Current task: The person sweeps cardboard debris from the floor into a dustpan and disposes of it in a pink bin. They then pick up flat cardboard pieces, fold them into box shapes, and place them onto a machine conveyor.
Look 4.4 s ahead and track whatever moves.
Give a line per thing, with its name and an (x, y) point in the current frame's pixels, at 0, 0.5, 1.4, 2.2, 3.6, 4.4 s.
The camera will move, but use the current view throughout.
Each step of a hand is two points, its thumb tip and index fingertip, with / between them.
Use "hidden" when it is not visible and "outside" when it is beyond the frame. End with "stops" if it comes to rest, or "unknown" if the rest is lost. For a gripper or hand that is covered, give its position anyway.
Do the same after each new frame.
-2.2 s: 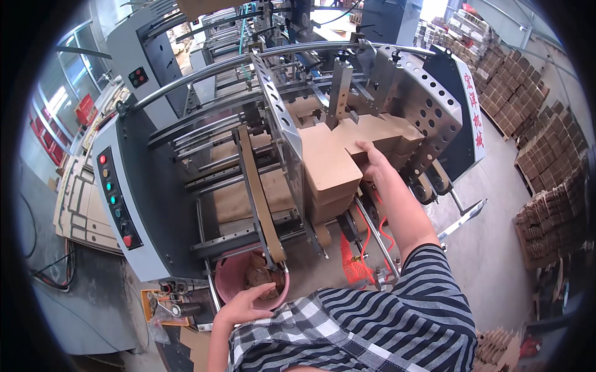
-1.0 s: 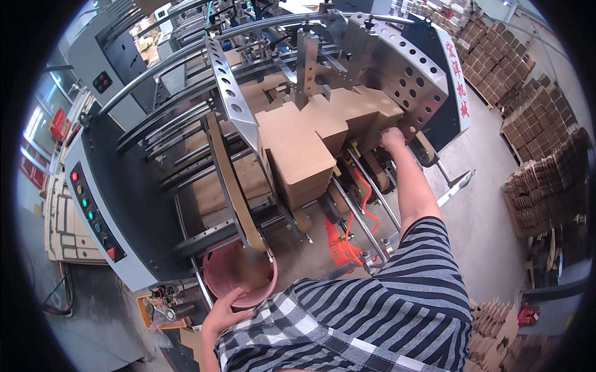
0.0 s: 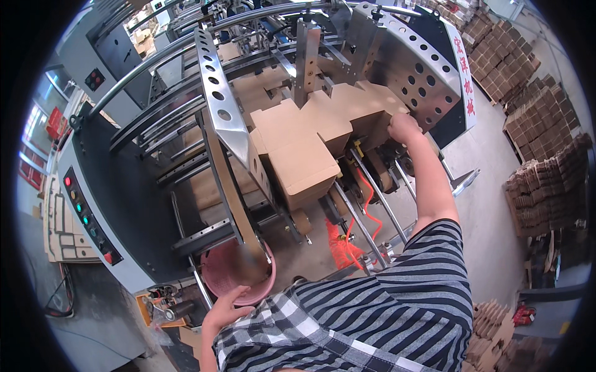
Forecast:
right hand: (392, 129)/(395, 129) (386, 130)/(387, 129) (382, 125)/(387, 130) (360, 127)/(362, 127) (321, 186)/(327, 190) (389, 134)/(390, 133)

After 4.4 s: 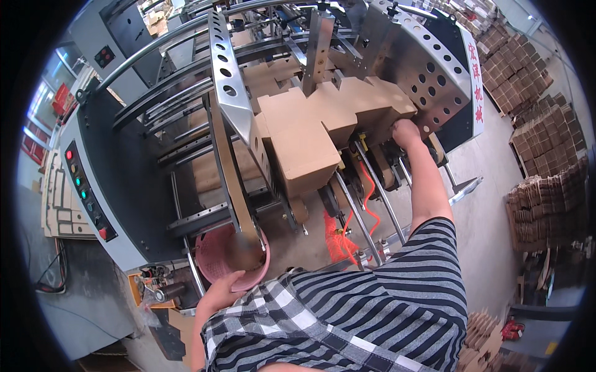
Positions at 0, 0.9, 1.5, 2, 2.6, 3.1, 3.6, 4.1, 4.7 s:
stack of flat cardboard box blanks: (183, 330) (183, 330) (183, 330) (183, 330) (183, 330) (183, 330) (200, 336) (211, 334) (206, 333)
left hand: (245, 294)/(243, 273) (247, 299)/(237, 278) (251, 331)/(237, 315) outside/(239, 367) outside outside (201, 362)/(203, 367) (201, 359)/(203, 359) (201, 366)/(187, 364)
right hand: (394, 130)/(394, 129) (353, 151)/(356, 145) (271, 289)/(261, 278) (276, 329)/(269, 323) (282, 310)/(277, 305) (215, 324)/(211, 315) (196, 306)/(201, 295) (199, 308)/(205, 301) (204, 307)/(195, 298)

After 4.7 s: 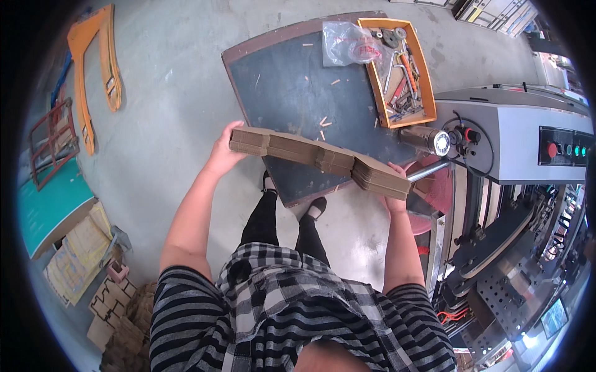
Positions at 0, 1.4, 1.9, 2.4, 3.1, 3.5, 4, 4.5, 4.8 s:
left hand: (248, 152)/(240, 119) (311, 165)/(318, 133) (310, 156)/(316, 137) (308, 150)/(313, 134) (301, 162)/(309, 144) (303, 161)/(309, 142) (303, 161)/(308, 144) (299, 162)/(305, 144) (291, 160)/(300, 142)
right hand: (382, 178)/(393, 164) (383, 179)/(393, 162) (380, 180)/(387, 164) (381, 176)/(384, 163) (375, 184)/(393, 160) (374, 187)/(388, 163) (372, 189)/(388, 165) (358, 207)/(375, 186) (379, 216)/(372, 218)

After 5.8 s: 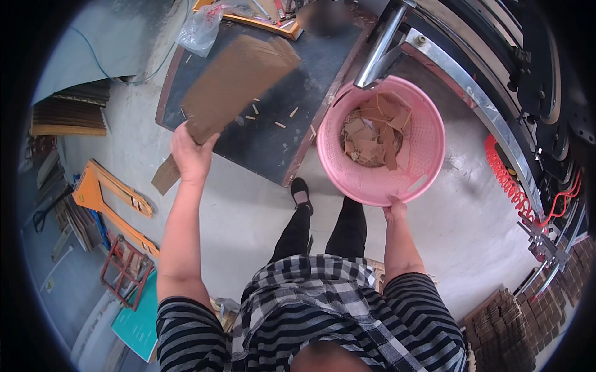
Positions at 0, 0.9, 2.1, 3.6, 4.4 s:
stack of flat cardboard box blanks: (223, 98) (164, 194) (200, 219) (208, 208) (216, 218)
pink plastic basket: (380, 140) (365, 158) (321, 173) stops
left hand: (215, 137)/(194, 125) (189, 209)/(177, 211) (223, 239)/(213, 238) (233, 234)/(221, 232) (240, 240)/(225, 238)
right hand: (389, 197)/(396, 192) (360, 217)/(366, 224) (239, 58)/(233, 54) (267, 130)/(256, 120) (205, 124)/(194, 118)

